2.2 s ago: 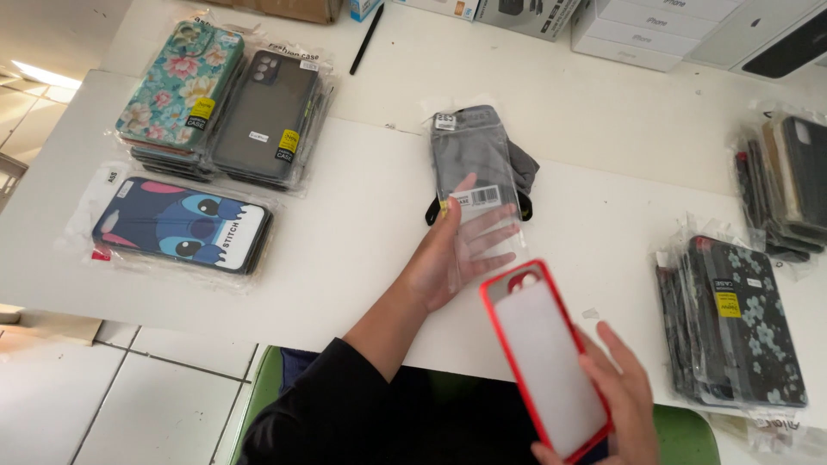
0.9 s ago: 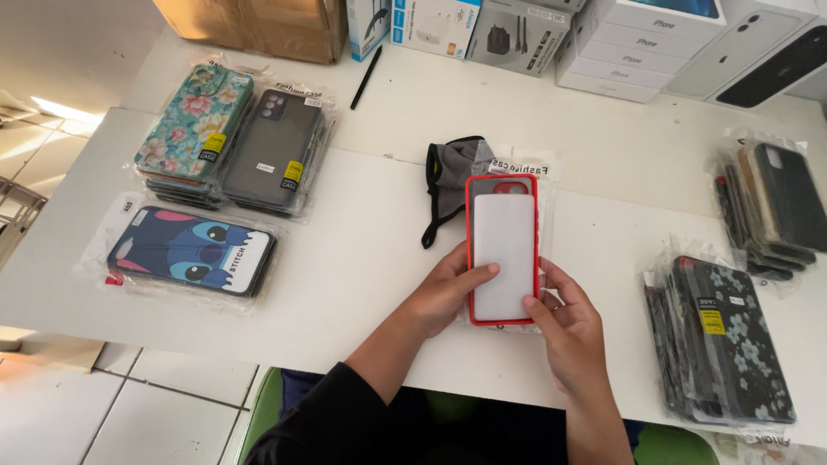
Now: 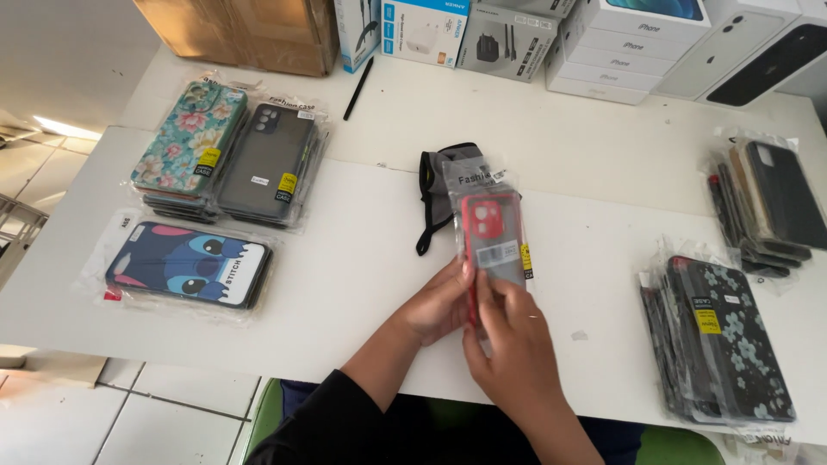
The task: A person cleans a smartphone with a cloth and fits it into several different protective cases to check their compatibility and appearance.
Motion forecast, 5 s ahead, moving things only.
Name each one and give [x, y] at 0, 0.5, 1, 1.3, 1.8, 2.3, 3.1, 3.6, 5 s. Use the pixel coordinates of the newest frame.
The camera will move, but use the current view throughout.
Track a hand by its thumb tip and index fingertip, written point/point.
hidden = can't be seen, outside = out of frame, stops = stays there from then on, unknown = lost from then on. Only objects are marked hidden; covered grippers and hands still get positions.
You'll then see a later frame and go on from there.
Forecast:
red-edged translucent phone case: [494, 262] [489, 261] [485, 261] [488, 264] [491, 266] [574, 313] [571, 310] [511, 300] [474, 304]
clear plastic packaging sleeve: [496, 253] [492, 253] [501, 262] [556, 269] [603, 316] [606, 324] stops
left hand: [471, 261]/[502, 252] [475, 257]/[492, 249] [465, 251]/[490, 233] [470, 254]/[490, 240] [478, 262]/[493, 247] [570, 307]/[574, 292] [568, 301]/[573, 289] [503, 303]/[513, 276] [434, 292]/[494, 277]
right hand: [472, 323]/[479, 271] [449, 339]/[508, 267] [468, 332]/[507, 269] [521, 338]/[565, 281] [577, 374]/[615, 326] [578, 384]/[614, 330] [578, 393]/[627, 340] [534, 380]/[558, 317] [474, 403]/[478, 376]

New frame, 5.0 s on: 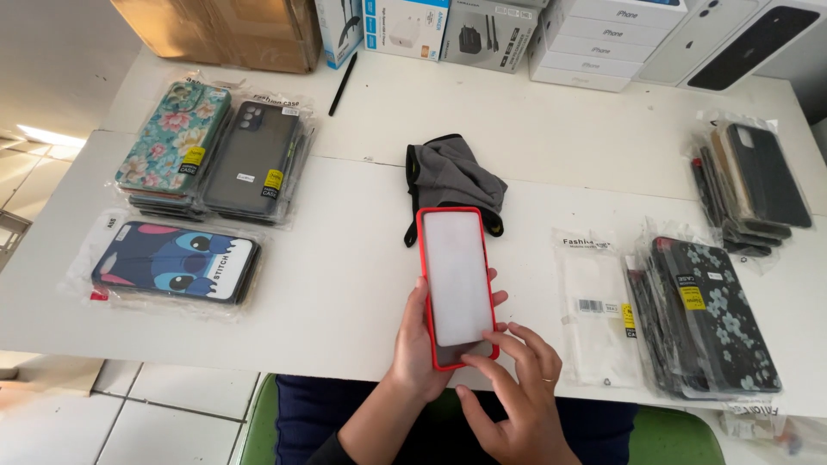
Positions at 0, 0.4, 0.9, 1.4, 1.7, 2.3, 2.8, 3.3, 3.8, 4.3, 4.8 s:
red-edged translucent phone case: [457, 288] [460, 293] [459, 294] [493, 291] [551, 295] [565, 299] [555, 297] [489, 310] [458, 327] [452, 322] [432, 292]
white foam insert: [457, 279] [461, 280] [466, 281] [541, 281] [610, 302] [608, 313] stops
left hand: [417, 277]/[478, 262] [425, 280]/[486, 273] [427, 281]/[486, 275] [456, 273]/[501, 262] [517, 273]/[565, 265] [540, 278]/[572, 272] [528, 280]/[565, 269] [486, 341]/[493, 272] [413, 371]/[392, 271] [408, 367]/[385, 292] [411, 348]/[371, 280]
right hand: [461, 385]/[464, 359] [448, 396]/[454, 350] [458, 394]/[478, 345] [532, 385]/[559, 346] [593, 387]/[616, 359] [598, 393]/[606, 369] [614, 385]/[616, 376] [489, 408]/[558, 300] [505, 375]/[517, 281] [496, 359]/[484, 282] [410, 218]/[433, 157]

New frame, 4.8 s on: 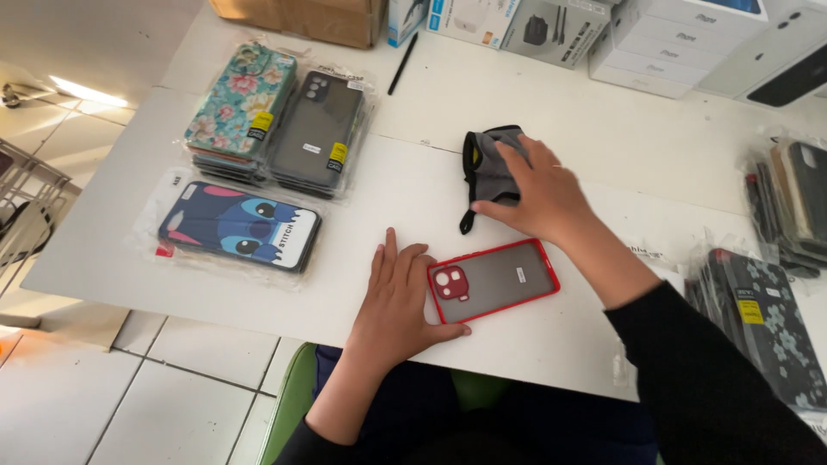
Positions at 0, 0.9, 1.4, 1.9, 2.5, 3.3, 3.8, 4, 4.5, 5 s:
red-edged translucent phone case: [494, 282] [484, 275] [483, 272] [487, 269] [480, 270] [477, 272] [484, 266] [484, 268] stops
gray cleaning cloth with black trim: [501, 168] [549, 248] [500, 264] [469, 286] [561, 254] [546, 239] [476, 267] [474, 269] [516, 269] [576, 230]
left hand: [468, 335]/[431, 265] [464, 333]/[437, 245] [461, 329]/[436, 237] [454, 327]/[428, 231] stops
right hand: [474, 206]/[500, 147] [561, 268]/[542, 253] [490, 286]/[473, 270] [482, 308]/[455, 311] [537, 271]/[528, 278] [520, 252]/[509, 248] [465, 296]/[447, 290] [471, 299]/[458, 297] [506, 290]/[490, 298] [555, 249]/[552, 264]

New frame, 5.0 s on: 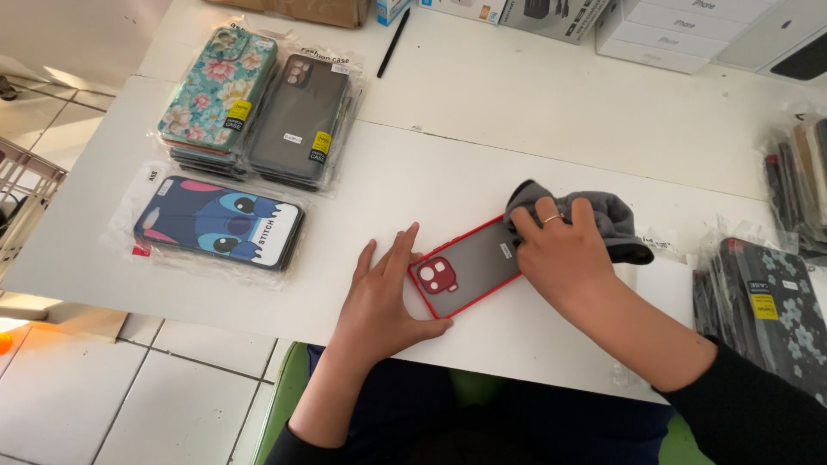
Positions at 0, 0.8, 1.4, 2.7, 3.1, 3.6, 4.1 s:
gray cleaning cloth with black trim: [575, 220] [470, 259] [561, 218] [585, 221] stops
left hand: [446, 327]/[415, 229] [445, 324]/[413, 227] [444, 322]/[416, 233] [449, 324]/[410, 247] [439, 312]/[410, 261] [427, 305]/[400, 275] [430, 302]/[394, 261]
right hand: [552, 240]/[549, 256] [451, 285]/[435, 281] [579, 254]/[550, 238] [536, 271]/[545, 256] [553, 269]/[554, 249] [535, 248]/[542, 251] [542, 243]/[543, 214]

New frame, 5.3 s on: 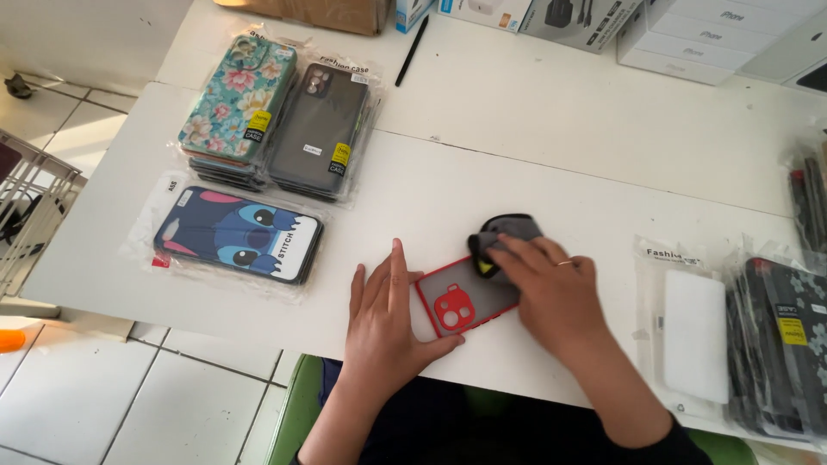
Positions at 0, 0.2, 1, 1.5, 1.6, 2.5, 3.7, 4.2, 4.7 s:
red-edged translucent phone case: [476, 289] [480, 288] [487, 278] [486, 273] [486, 275] [478, 287] [497, 286] [519, 299] [542, 287]
gray cleaning cloth with black trim: [512, 248] [537, 238] [470, 325] [463, 304] [480, 304] [536, 240] [605, 229] stops
left hand: [466, 340]/[395, 243] [466, 339]/[397, 243] [418, 324]/[400, 247] [424, 325]/[395, 240] [443, 337]/[392, 238] [455, 340]/[398, 243] [454, 347]/[399, 253] [482, 316]/[447, 230] [537, 284]/[516, 227]
right hand: [536, 288]/[494, 252] [563, 276]/[523, 243] [469, 362]/[440, 342] [471, 326]/[437, 315] [492, 331]/[454, 310] [546, 280]/[510, 247] [565, 294]/[563, 276] [577, 343]/[573, 335] [576, 349]/[572, 335]

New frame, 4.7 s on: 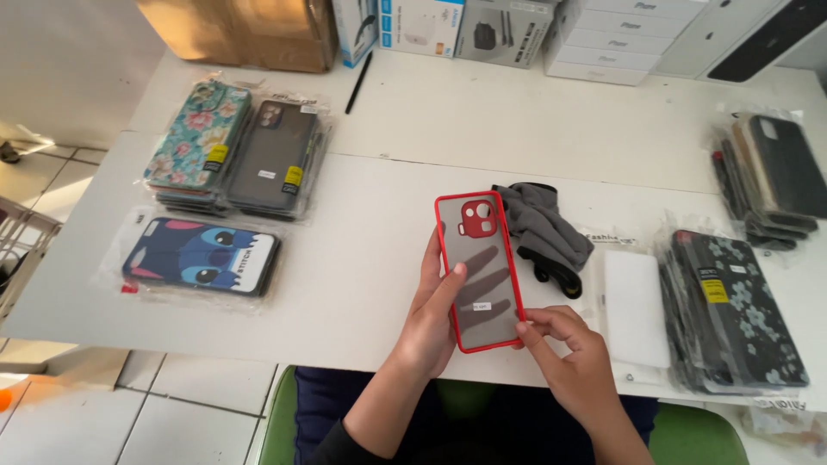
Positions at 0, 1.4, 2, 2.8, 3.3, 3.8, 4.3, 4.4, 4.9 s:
red-edged translucent phone case: [479, 271] [556, 294] [555, 295] [573, 307] [566, 310] [578, 323] [578, 324] [588, 326] [660, 376]
white foam insert: [636, 310] [631, 301] [631, 295] [577, 310] [571, 318] [574, 334] [576, 335] [585, 338] [657, 386]
left hand: [461, 263]/[450, 220] [549, 283]/[553, 260] [547, 286]/[553, 261] [566, 309]/[567, 281] [557, 310]/[560, 281] [568, 322]/[572, 290] [565, 316]/[573, 298] [561, 305]/[580, 300] [593, 332]/[588, 300]
right hand: [521, 328]/[518, 317] [604, 342]/[604, 311] [603, 332]/[619, 307] [551, 361]/[570, 341] [580, 377]/[595, 345] [596, 365]/[605, 328] [601, 368]/[607, 326] [611, 372]/[618, 331] [686, 423]/[693, 382]

